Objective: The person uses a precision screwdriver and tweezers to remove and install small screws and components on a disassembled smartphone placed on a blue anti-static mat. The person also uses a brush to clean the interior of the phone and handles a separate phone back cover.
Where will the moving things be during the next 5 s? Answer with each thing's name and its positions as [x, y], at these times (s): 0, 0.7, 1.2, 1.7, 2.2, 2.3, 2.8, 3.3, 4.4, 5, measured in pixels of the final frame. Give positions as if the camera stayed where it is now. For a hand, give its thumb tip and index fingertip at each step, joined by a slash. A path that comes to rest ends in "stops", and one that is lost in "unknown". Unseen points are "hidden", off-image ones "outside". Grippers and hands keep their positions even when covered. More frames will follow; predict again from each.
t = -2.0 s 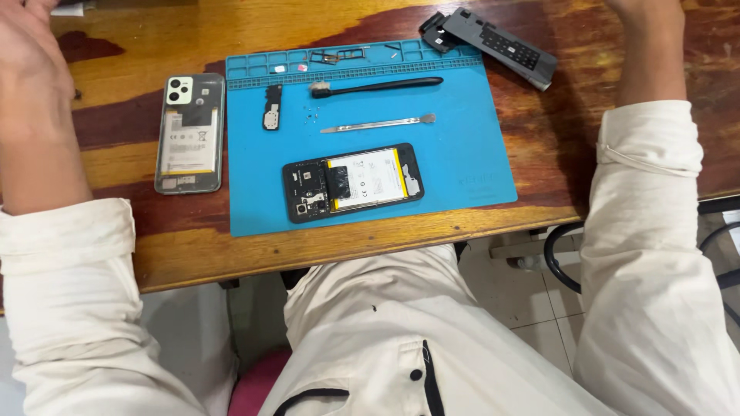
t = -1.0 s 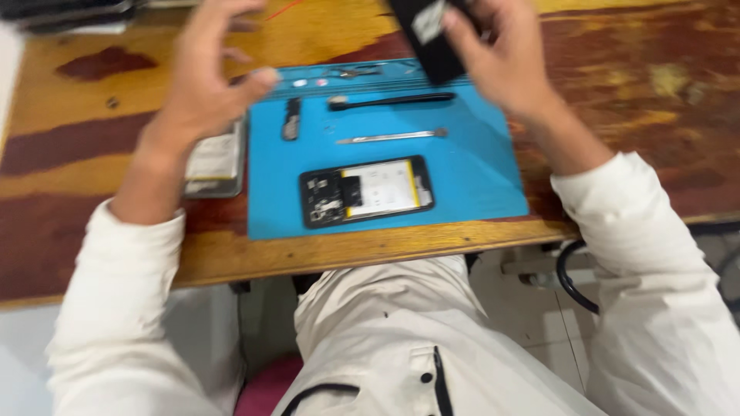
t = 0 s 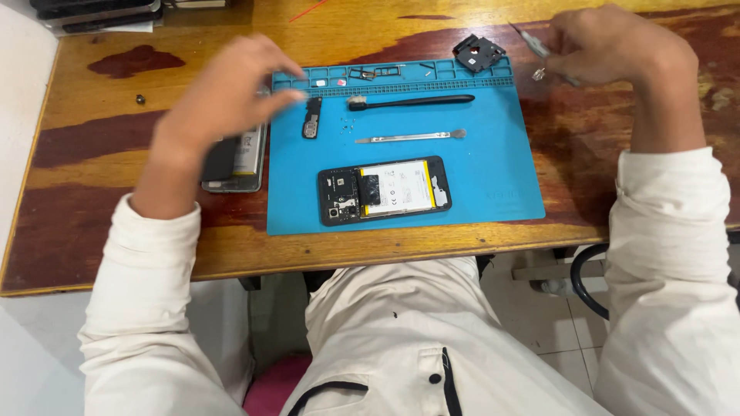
gray precision screwdriver: [543, 51] [440, 62] [445, 50] [437, 80] [438, 77] [438, 77] [440, 79] [440, 79] [444, 74] [441, 96]
left hand: [311, 102]/[308, 75] [335, 107]/[325, 109] [339, 34]/[352, 59] [370, 69]/[375, 92] [373, 70]/[381, 93] [373, 69]/[379, 93] [376, 72]/[381, 93] [377, 73]/[382, 92] [389, 85]/[391, 101] [422, 176]/[426, 152]
right hand: [535, 64]/[540, 61] [446, 74]/[448, 56] [445, 63]/[458, 46] [436, 87]/[444, 72] [439, 85]/[442, 69] [438, 86]/[442, 69] [439, 86]/[442, 68] [439, 87]/[441, 69] [438, 88]/[458, 49] [438, 112]/[442, 60]

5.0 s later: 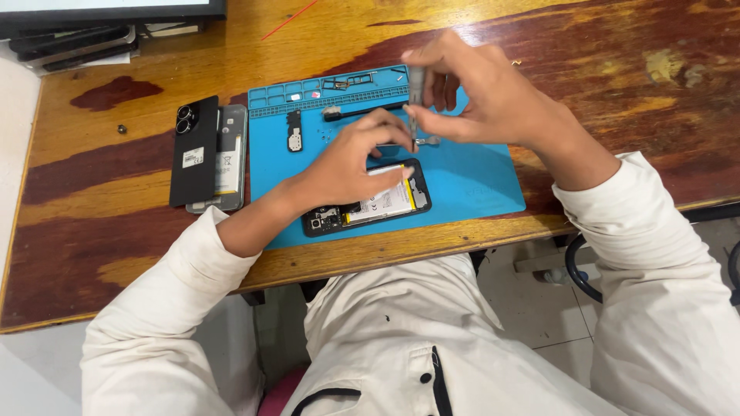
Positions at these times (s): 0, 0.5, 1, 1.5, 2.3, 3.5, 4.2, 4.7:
gray precision screwdriver: [415, 98] [412, 109] [407, 122] [417, 126] [411, 121] [419, 88] [409, 92] [408, 94]
left hand: [408, 177]/[410, 154] [412, 191]/[412, 165] [414, 191]/[414, 163] [412, 177]/[411, 142] [311, 137]/[315, 122] [367, 137]/[363, 142] [356, 103]/[357, 124] [360, 109]/[357, 127]
right hand: [415, 114]/[412, 63] [408, 130]/[410, 90] [415, 137]/[410, 109] [431, 136]/[434, 114] [425, 135]/[421, 108] [418, 97]/[437, 63] [409, 97]/[450, 73] [409, 97]/[451, 77]

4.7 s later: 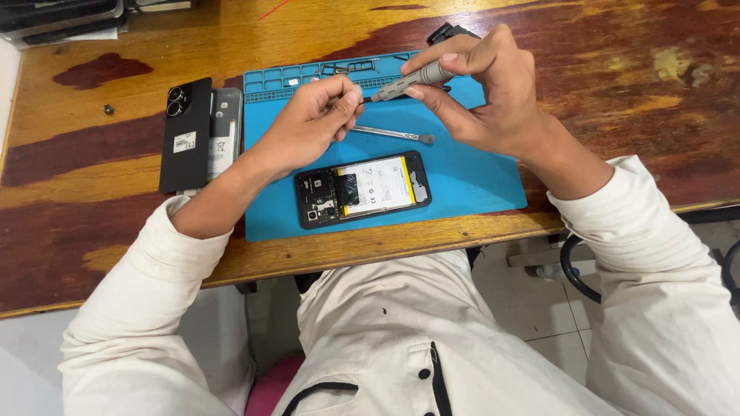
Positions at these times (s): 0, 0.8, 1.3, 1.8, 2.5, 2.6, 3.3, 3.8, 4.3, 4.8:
gray precision screwdriver: [410, 83] [410, 92] [368, 171] [360, 183] [337, 199] [339, 198] [352, 193] [352, 199] [371, 154] [390, 111]
left hand: [360, 97]/[356, 116] [361, 122]/[356, 139] [315, 224]/[338, 214] [324, 229]/[344, 212] [302, 136]/[309, 129] [298, 139]/[304, 127] [324, 140]/[325, 120] [324, 129]/[321, 117] [321, 135]/[315, 124] [325, 109]/[318, 104]
right hand: [411, 87]/[457, 67] [415, 95]/[452, 61] [376, 177]/[388, 141] [368, 193]/[369, 162] [368, 237]/[334, 191] [366, 236]/[331, 190] [374, 210]/[349, 177] [375, 216]/[351, 189] [380, 165]/[385, 126] [398, 116]/[421, 75]

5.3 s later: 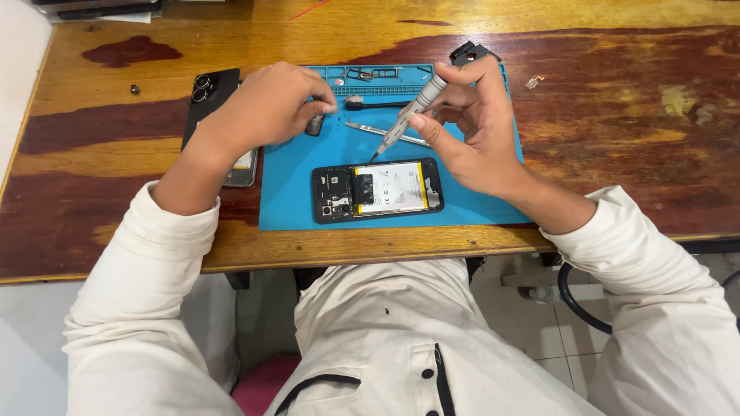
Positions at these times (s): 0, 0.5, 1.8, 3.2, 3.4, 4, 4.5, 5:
gray precision screwdriver: [409, 116] [407, 118] [430, 93] [435, 96] [432, 95] [409, 123] [357, 171] [337, 184]
left hand: [334, 113]/[334, 107] [338, 119]/[342, 114] [364, 79]/[357, 114] [369, 82]/[359, 116] [370, 86]/[361, 117] [354, 165]/[352, 166] [336, 206]/[321, 210] [318, 191]/[324, 188]
right hand: [416, 122]/[443, 84] [411, 126]/[434, 85] [441, 104]/[485, 92] [443, 106]/[488, 93] [443, 105]/[486, 95] [418, 131]/[450, 102] [369, 180]/[374, 148] [355, 195]/[342, 161]

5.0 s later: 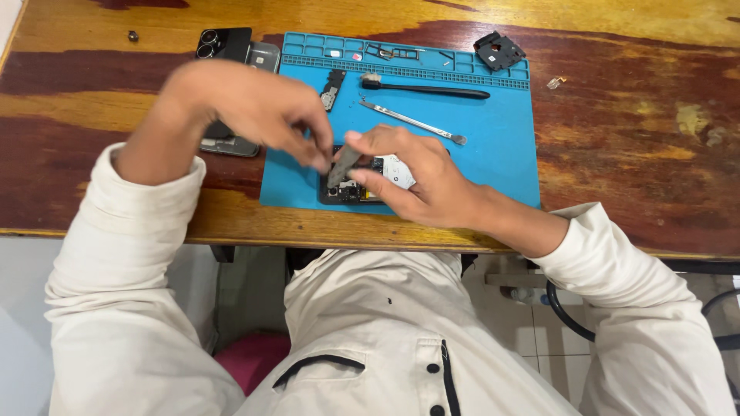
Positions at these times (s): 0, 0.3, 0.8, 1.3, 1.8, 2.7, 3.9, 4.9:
gray precision screwdriver: [342, 165] [326, 172] [329, 179] [334, 177] [361, 140] [432, 63] [432, 66] [370, 121]
left hand: [320, 170]/[325, 168] [322, 115]/[318, 108] [333, 106]/[333, 94] [343, 113]/[351, 94] [352, 109]/[346, 100] [367, 69]/[364, 92] [369, 88]/[365, 106] [331, 119]/[348, 123]
right hand: [359, 179]/[351, 141] [347, 198]/[323, 155] [353, 245]/[325, 169] [351, 229]/[333, 166] [362, 159]/[371, 119] [434, 74]/[479, 53] [428, 81]/[467, 56] [376, 143]/[374, 91]

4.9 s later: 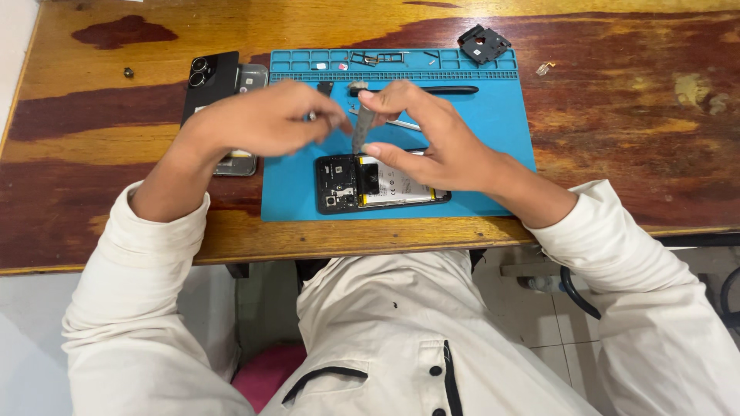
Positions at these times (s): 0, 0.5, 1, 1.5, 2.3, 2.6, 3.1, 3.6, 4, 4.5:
gray precision screwdriver: [363, 127] [366, 130] [369, 129] [409, 73] [437, 57] [424, 84] [408, 87] [349, 109] [340, 115] [335, 115]
left hand: [327, 129]/[344, 131] [338, 112]/[341, 94] [352, 112]/[345, 105] [354, 87]/[340, 98] [357, 97]/[354, 101] [355, 106]/[352, 111] [347, 115]/[344, 117] [325, 156]/[327, 146] [329, 159]/[329, 149] [319, 163]/[325, 154]
right hand: [372, 148]/[363, 98] [378, 186]/[364, 107] [375, 145]/[376, 111] [406, 89]/[434, 45] [430, 70]/[486, 25] [419, 98]/[477, 56] [409, 102]/[449, 62] [354, 123]/[357, 74] [347, 128]/[343, 81] [341, 131]/[335, 84]

